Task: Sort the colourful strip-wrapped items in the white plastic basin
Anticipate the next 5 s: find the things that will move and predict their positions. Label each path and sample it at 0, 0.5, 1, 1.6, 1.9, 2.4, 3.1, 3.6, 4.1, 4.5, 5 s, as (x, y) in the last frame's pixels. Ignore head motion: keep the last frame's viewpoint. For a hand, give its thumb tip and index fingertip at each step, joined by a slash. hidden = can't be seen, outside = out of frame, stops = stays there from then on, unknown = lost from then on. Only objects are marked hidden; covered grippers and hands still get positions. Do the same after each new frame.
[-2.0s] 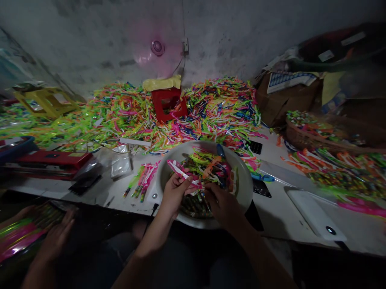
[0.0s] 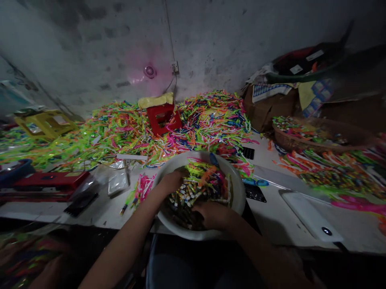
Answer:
neon yellow and white strip item: hidden (176, 191) (171, 193) (172, 187) (173, 189) (174, 191) (138, 190) (127, 189) stops
left hand: (186, 183)/(188, 181) (175, 197)/(178, 192) (171, 195)/(170, 200) (176, 184)/(175, 176) (180, 189)/(174, 176) (181, 191)/(176, 178) (141, 185)/(140, 178) (173, 176)/(175, 168) (187, 183)/(189, 181) (190, 189)/(191, 183) (190, 194)/(195, 191)
right hand: (202, 222)/(192, 215) (201, 214)/(195, 208) (200, 189)/(200, 186) (200, 200)/(200, 203) (194, 204)/(193, 206) (193, 206)/(193, 205) (195, 214)/(195, 209) (204, 219)/(202, 218) (199, 203)/(195, 199) (206, 183)/(202, 183) (200, 195)/(196, 190)

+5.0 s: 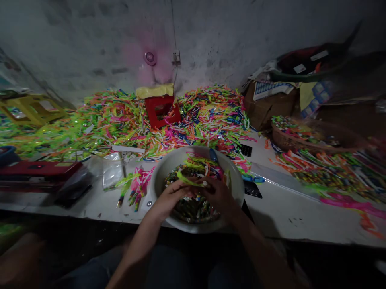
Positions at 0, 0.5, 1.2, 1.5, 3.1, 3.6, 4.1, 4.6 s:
neon yellow and white strip item: (189, 181) (179, 182) (175, 180) (176, 181) hidden hidden hidden hidden
orange and white strip item: hidden hidden hidden hidden hidden (196, 176) (174, 188) (172, 178)
left hand: (191, 188)/(196, 186) (187, 181)/(184, 171) (185, 179)/(180, 175) (185, 181)/(182, 178) (213, 181)/(209, 180) (189, 182)/(191, 176) (169, 172)/(172, 174) (178, 180)/(176, 171)

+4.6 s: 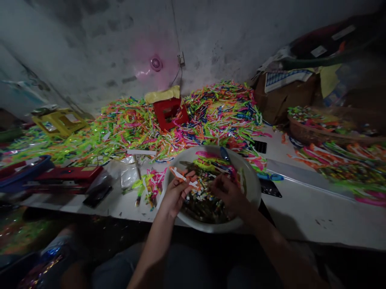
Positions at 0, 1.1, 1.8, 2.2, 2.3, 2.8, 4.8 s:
orange and white strip item: (185, 178) (187, 180) (143, 169) (150, 177) hidden hidden hidden
left hand: (191, 180)/(187, 171) (195, 182)/(191, 178) (147, 175)/(146, 173) (156, 177)/(150, 169) (163, 171)/(160, 163) (207, 172)/(213, 165) (185, 173)/(186, 176)
right hand: (211, 186)/(213, 186) (204, 193)/(202, 195) (204, 220)/(202, 211) (202, 217)/(201, 215) (201, 214)/(198, 214) (203, 214)/(188, 203) unknown

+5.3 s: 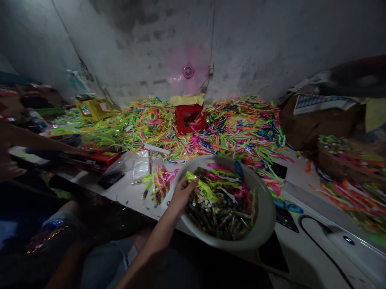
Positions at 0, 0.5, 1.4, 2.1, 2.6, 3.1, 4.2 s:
neon yellow and white strip item: (201, 186) (206, 181) (213, 194) (196, 184) stops
left hand: (198, 179)/(199, 179) (201, 183)/(205, 182) (211, 197)/(213, 190) (198, 182)/(197, 183) (178, 181)/(181, 178) (194, 180)/(197, 176) (206, 188)/(203, 181)

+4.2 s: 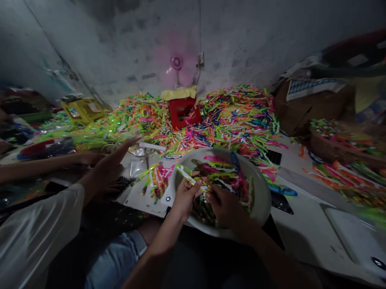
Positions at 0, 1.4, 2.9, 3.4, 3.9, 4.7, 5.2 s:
neon yellow and white strip item: hidden hidden (198, 185) (195, 181) (195, 179) (195, 175) (197, 179)
left hand: (202, 180)/(199, 174) (214, 175)/(214, 171) (199, 180)/(200, 173) (197, 174)/(196, 168) unknown
right hand: (209, 195)/(210, 199) (210, 216)/(205, 207) (214, 189)/(211, 186) (214, 191)/(211, 189) (221, 183)/(220, 180) (215, 192)/(216, 190) (214, 191)/(215, 195)

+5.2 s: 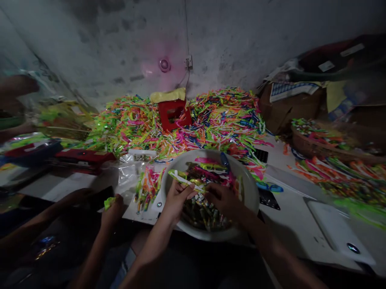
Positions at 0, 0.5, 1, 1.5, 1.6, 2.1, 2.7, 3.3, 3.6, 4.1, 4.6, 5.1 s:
neon yellow and white strip item: (187, 182) (142, 164) hidden hidden hidden hidden hidden hidden hidden hidden hidden hidden
blue and white strip item: hidden hidden hidden (207, 167) (197, 166) (186, 171) (185, 188) (188, 180) (183, 177) stops
left hand: (195, 185)/(188, 176) (148, 171)/(147, 167) (196, 171)/(200, 162) (203, 177)/(202, 171) (198, 176)/(197, 177) (191, 180)/(189, 186) (187, 182)/(190, 172) (190, 178)/(191, 176) (187, 177)/(185, 170) (187, 177)/(185, 172) (191, 181)/(188, 178) (188, 179)/(186, 176)
right hand: (204, 194)/(206, 198) (205, 223)/(203, 213) (206, 224)/(202, 221) (201, 224)/(208, 229) (201, 227)/(205, 230) (209, 183)/(209, 185) (211, 183)/(207, 181) (205, 202)/(204, 200) (205, 191)/(204, 191) (203, 194)/(203, 190) stops

